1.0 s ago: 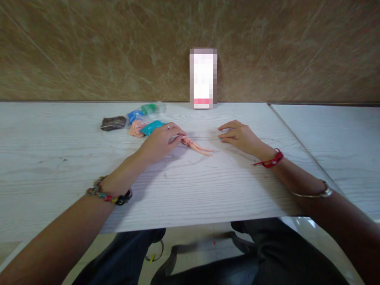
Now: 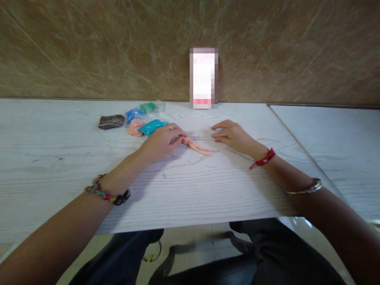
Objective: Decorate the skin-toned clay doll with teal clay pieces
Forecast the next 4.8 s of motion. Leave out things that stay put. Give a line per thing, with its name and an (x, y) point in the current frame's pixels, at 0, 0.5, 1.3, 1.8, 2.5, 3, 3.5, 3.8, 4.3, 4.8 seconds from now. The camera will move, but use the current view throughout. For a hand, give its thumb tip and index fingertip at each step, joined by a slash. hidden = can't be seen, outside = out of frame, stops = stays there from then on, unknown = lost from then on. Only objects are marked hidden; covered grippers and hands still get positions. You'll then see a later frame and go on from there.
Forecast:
small flattened teal clay piece: hidden (219, 142) (215, 142) (213, 142) (215, 142) (204, 142) (203, 146) (205, 146) (208, 141) (212, 144)
left hand: (184, 138)/(187, 140) (184, 138)/(187, 139) (184, 138)/(186, 140) (182, 137)/(185, 138) (184, 138)/(186, 139) (203, 146)/(200, 143) (200, 145)/(200, 147) (201, 145)/(200, 149) (196, 136)/(197, 138) (194, 136)/(195, 138)
right hand: (217, 142)/(212, 142) (217, 141)/(214, 143) (216, 145)/(214, 144) (217, 141)/(213, 143) (216, 139)/(212, 136) (207, 143)/(205, 142) (205, 150)/(200, 146) (204, 148)/(200, 146) (210, 141)/(206, 142) (214, 142)/(211, 147)

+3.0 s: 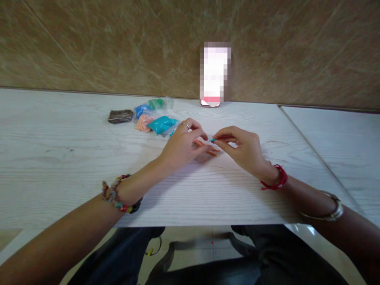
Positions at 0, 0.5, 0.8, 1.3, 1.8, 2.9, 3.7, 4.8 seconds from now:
left hand: (211, 144)/(208, 140) (208, 143)/(207, 145) (209, 143)/(207, 146) (203, 134)/(205, 136) (201, 133)/(203, 136) (201, 133)/(203, 136) (201, 136)/(204, 137) (217, 150)/(218, 143)
right hand: (216, 141)/(214, 140) (213, 148)/(209, 144) (212, 147)/(208, 143) (218, 139)/(214, 140) (221, 141)/(218, 145) (221, 142)/(215, 140) (220, 143)/(216, 140) (222, 139)/(217, 143)

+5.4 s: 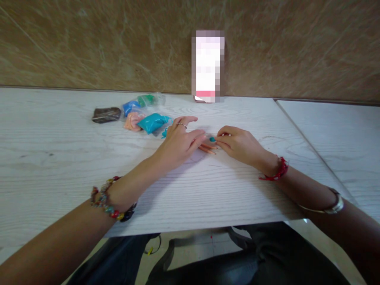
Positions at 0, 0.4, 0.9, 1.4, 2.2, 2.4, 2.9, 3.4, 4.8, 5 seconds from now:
skin-toned clay doll: (204, 147) (204, 147) (204, 147) (186, 140) (185, 139) (185, 139) (186, 139) (190, 140) (187, 139) (187, 139)
small flattened teal clay piece: (212, 139) (213, 135) (212, 131) (186, 138) (187, 137) (186, 136) (189, 136) stops
left hand: (203, 137)/(205, 134) (184, 126)/(190, 123) (186, 138)/(190, 128) (179, 138)/(187, 129) (181, 137)/(187, 135) (181, 135)/(187, 135) (184, 135)/(188, 136) (184, 135)/(186, 135) (185, 138)/(187, 136) (186, 138)/(188, 138)
right hand: (218, 141)/(215, 144) (215, 137)/(212, 137) (214, 131)/(213, 136) (189, 137)/(192, 142) (190, 136)/(192, 142) (189, 137)/(191, 142) (190, 138)/(188, 138) (192, 139)/(194, 141) (191, 138)/(189, 140) (191, 140)/(190, 141)

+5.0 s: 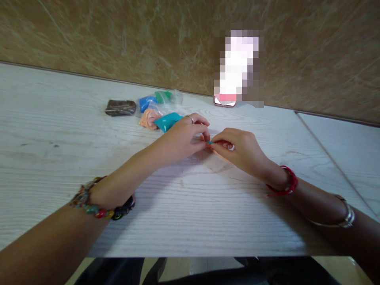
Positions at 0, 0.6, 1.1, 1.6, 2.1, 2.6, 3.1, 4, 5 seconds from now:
small flattened teal clay piece: (211, 142) (197, 169) (198, 166) (198, 167) (204, 166) (200, 166) (212, 144) (206, 148) (205, 151)
left hand: (207, 143)/(208, 143) (189, 145)/(184, 142) (191, 131)/(189, 131) (192, 134)/(190, 134) (191, 134)/(191, 135) (191, 134)/(191, 136) (197, 136)/(199, 133) (204, 148)/(213, 130) (206, 152)/(215, 133)
right hand: (213, 146)/(210, 148) (202, 168)/(202, 174) (205, 169)/(206, 172) (207, 174)/(203, 177) (209, 173)/(200, 174) (206, 167)/(203, 170) (217, 144)/(216, 146) (213, 148)/(209, 150) (212, 150)/(208, 154)

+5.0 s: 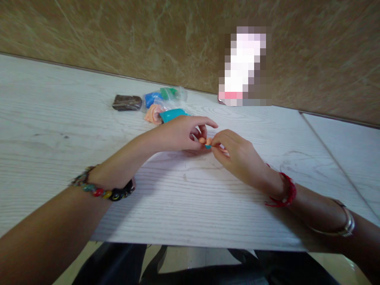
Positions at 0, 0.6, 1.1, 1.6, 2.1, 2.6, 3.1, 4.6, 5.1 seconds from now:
small flattened teal clay piece: (208, 147) (209, 146) (210, 145) (210, 143) (212, 141) (211, 142) (212, 140) (213, 138) (209, 140)
left hand: (209, 147)/(218, 130) (209, 147)/(219, 129) (210, 145)/(218, 128) (212, 144)/(219, 124) (212, 143)/(217, 121) (212, 143)/(217, 121) (212, 139)/(213, 120) (211, 141)/(210, 122) (210, 142)/(209, 124)
right hand: (215, 147)/(211, 150) (214, 146)/(213, 147) (215, 145)/(216, 148) (215, 143)/(212, 138) (215, 144)/(210, 133) (215, 142)/(210, 138) stops

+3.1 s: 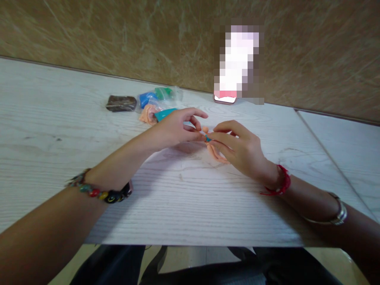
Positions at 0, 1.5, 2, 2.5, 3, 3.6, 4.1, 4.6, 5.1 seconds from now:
skin-toned clay doll: (211, 146) (211, 146) (210, 147) (202, 140) (205, 144) (207, 149) stops
left hand: (208, 138)/(208, 119) (206, 140)/(205, 121) (205, 141)/(205, 124) (195, 139)/(195, 122) (199, 136)/(201, 125) (200, 138)/(203, 127) (193, 127)/(196, 118) (179, 125)/(181, 123) (180, 133)/(181, 133)
right hand: (211, 140)/(206, 137) (213, 142)/(204, 137) (209, 141)/(207, 136) (206, 148)/(199, 144) (203, 157)/(201, 147) (209, 148)/(204, 145) (217, 132)/(211, 135) (192, 128)/(192, 131) (194, 131)/(193, 133)

